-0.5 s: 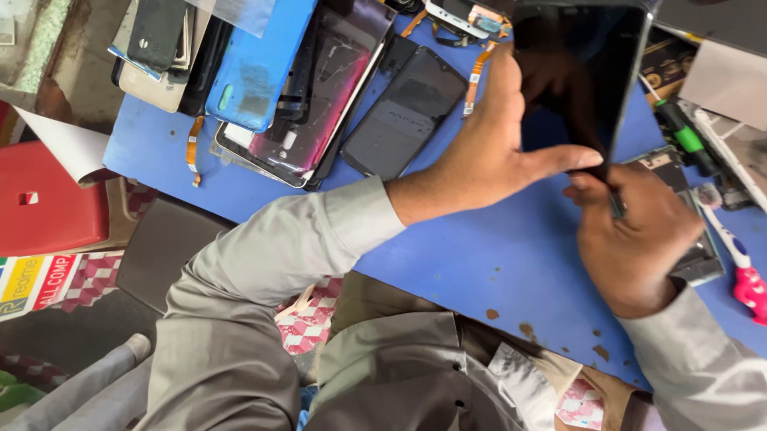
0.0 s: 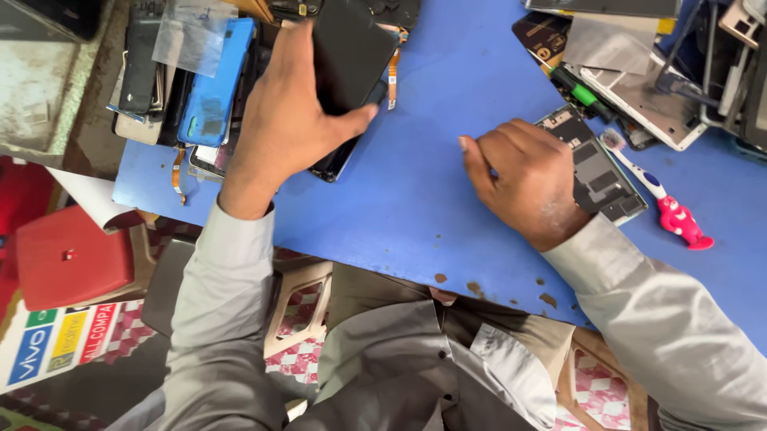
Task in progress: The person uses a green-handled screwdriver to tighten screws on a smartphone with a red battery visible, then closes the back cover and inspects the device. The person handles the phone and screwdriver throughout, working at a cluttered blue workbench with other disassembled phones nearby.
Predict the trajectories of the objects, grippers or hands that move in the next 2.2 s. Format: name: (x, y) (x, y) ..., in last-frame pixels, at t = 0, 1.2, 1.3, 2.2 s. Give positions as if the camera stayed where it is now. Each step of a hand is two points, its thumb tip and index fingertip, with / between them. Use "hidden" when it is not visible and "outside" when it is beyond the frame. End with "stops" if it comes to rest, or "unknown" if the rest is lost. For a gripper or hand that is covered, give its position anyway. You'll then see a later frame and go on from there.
black smartphone screen: (351, 55) (326, 118) stops
left hand: (371, 110)/(323, 15) (482, 202)/(463, 155) (499, 256)/(501, 243) (415, 186)/(395, 157)
right hand: (463, 139)/(484, 158) (442, 178)/(444, 163) (431, 175)/(435, 161) (430, 150)/(433, 126)

